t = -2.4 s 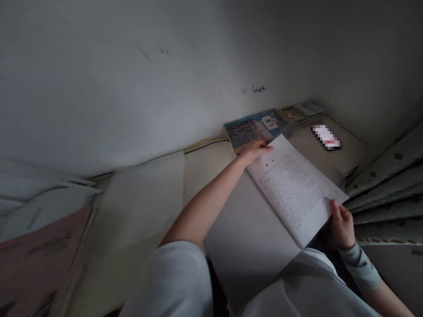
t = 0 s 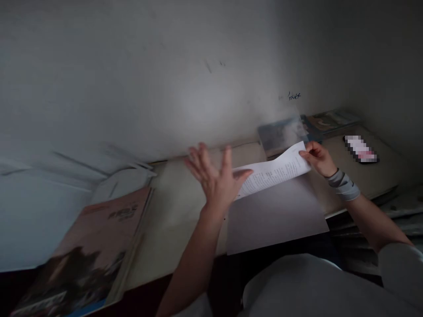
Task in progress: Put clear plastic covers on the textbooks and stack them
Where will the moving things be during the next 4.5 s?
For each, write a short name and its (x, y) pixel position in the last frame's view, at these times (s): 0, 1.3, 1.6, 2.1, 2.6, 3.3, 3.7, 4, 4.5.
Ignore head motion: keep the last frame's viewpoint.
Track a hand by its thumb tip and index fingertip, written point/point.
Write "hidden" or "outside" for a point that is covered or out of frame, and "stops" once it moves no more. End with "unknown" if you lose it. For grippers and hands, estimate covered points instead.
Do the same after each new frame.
white and green calligraphy textbook: (272, 189) (275, 196) (276, 193) (272, 185) (270, 184) stops
clear plastic book cover: (271, 176) (274, 189) (274, 184) (271, 172) (269, 173) (266, 170) (266, 178) stops
left hand: (250, 171)/(225, 147) (266, 162)/(268, 156) (274, 148)/(274, 145) (243, 162)/(226, 150) (221, 172)/(222, 173) (222, 161)/(222, 161) (223, 164)/(216, 169) (228, 166)/(229, 165) (226, 164)/(227, 166)
right hand: (301, 153)/(308, 156) (296, 164)/(304, 167) (295, 160)/(303, 165) (304, 140)/(308, 146) (307, 140)/(310, 146) (305, 146)/(309, 142) (304, 146)/(310, 152) (305, 144)/(312, 150) (303, 143)/(313, 152)

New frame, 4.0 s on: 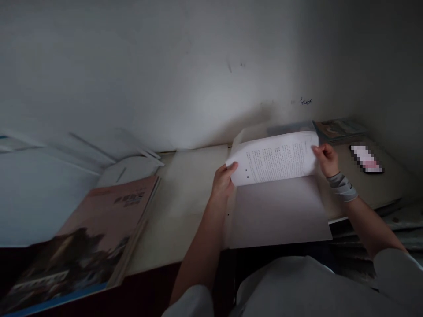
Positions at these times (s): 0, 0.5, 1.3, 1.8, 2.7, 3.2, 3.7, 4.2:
white and green calligraphy textbook: (276, 183) (275, 182) (274, 184) (275, 183) (276, 191) (278, 190) (280, 175) (282, 178)
clear plastic book cover: (276, 180) (275, 179) (276, 180) (274, 178) (276, 184) (278, 185) (281, 170) (283, 172)
left hand: (238, 163)/(238, 162) (237, 160)/(236, 163) (237, 164)/(233, 161) (236, 168)/(235, 165) (313, 149)/(313, 151) (309, 144)/(309, 147) (233, 144)/(229, 140) (237, 175)/(240, 177)
right hand: (315, 148)/(320, 155) (312, 147)/(321, 157) (312, 154)/(313, 154) (311, 152)/(310, 153) (306, 154)/(309, 162) (306, 160)/(307, 163) (315, 150)/(316, 155) (317, 147)/(318, 152)

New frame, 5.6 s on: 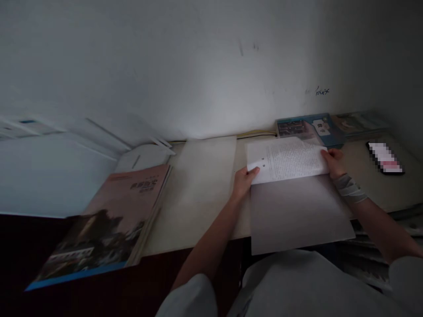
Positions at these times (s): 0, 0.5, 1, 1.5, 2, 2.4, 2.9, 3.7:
left hand: (259, 169)/(257, 172) (255, 167)/(252, 172) (253, 167)/(252, 168) (254, 168)/(252, 171) (251, 166)/(249, 169) (293, 146)/(293, 141) (309, 120)/(310, 124) (312, 129)/(315, 119)

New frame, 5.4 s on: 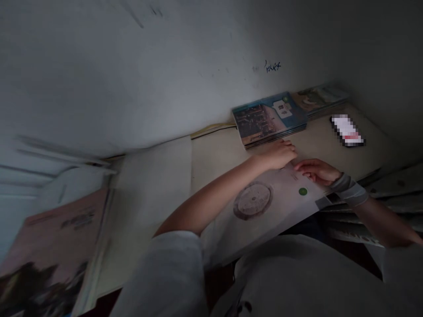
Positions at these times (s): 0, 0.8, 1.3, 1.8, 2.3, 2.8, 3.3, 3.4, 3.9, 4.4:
white and green calligraphy textbook: (261, 204) (263, 209) (261, 216) (259, 219) (265, 186) (261, 189) (263, 186) (263, 185) (261, 188) (259, 188)
clear plastic book cover: (264, 206) (265, 210) (264, 218) (262, 221) (264, 186) (263, 192) (264, 186) (264, 185) (263, 191) (261, 189)
left hand: (291, 159)/(290, 162) (283, 150)/(285, 142) (255, 177)/(252, 176) (256, 189)/(261, 182) (220, 175)/(218, 161) (241, 240)/(247, 230) (215, 205)/(221, 202) (217, 210)/(224, 206) (219, 216)/(228, 213) (224, 209)/(229, 211)
right hand: (298, 170)/(295, 171) (290, 172)/(289, 178) (282, 177)/(283, 177) (280, 179)/(278, 176) (344, 124)/(301, 126) (279, 159)/(280, 160) (271, 147)/(270, 147) (271, 148)/(268, 149) (263, 151)/(258, 148) (268, 231)/(262, 231)

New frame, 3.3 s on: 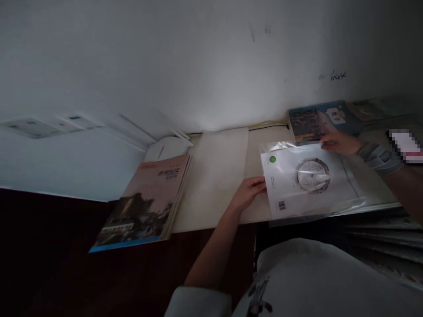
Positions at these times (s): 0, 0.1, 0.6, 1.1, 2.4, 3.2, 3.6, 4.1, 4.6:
white and green calligraphy textbook: (311, 179) (311, 178) (309, 180) (309, 179) (303, 174) (304, 185) (302, 188) (324, 175) (308, 177)
clear plastic book cover: (312, 179) (312, 178) (311, 182) (311, 180) (306, 176) (306, 189) (305, 190) (325, 179) (311, 179)
left hand: (270, 183)/(272, 183) (271, 187)/(274, 186) (273, 192)/(276, 193) (277, 188)/(277, 192) (270, 175)/(268, 171) (301, 208)/(304, 189) (295, 223)/(296, 200) (280, 194)/(283, 196) unknown
right hand: (322, 146)/(321, 146) (321, 147)/(318, 147) (315, 147)/(310, 144) (311, 219)/(304, 219) (334, 157)/(335, 157) (339, 198)/(326, 187) (343, 212)/(333, 194) (363, 170)/(353, 164) (333, 164)/(334, 163)

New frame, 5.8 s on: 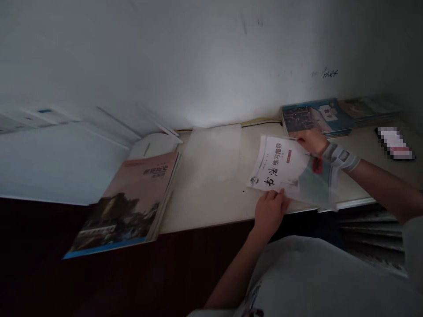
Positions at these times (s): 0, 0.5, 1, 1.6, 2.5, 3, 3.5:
white and green calligraphy textbook: (292, 169) (282, 192) (292, 188) (293, 197) (295, 197) (282, 215) (281, 198)
clear plastic book cover: (292, 174) (282, 191) (261, 189) (227, 193) (220, 199) stops
left hand: (286, 201)/(283, 191) (251, 176)/(251, 168) (270, 173)/(268, 163) (219, 182)/(211, 164) (299, 234)/(302, 212) (263, 226)/(266, 231) (230, 214)/(223, 196)
right hand: (296, 141)/(293, 146) (298, 174)/(303, 174) (316, 171)/(319, 175) (240, 177)/(234, 179) (325, 219)/(325, 223) (270, 187)/(267, 155) (252, 204)/(246, 187)

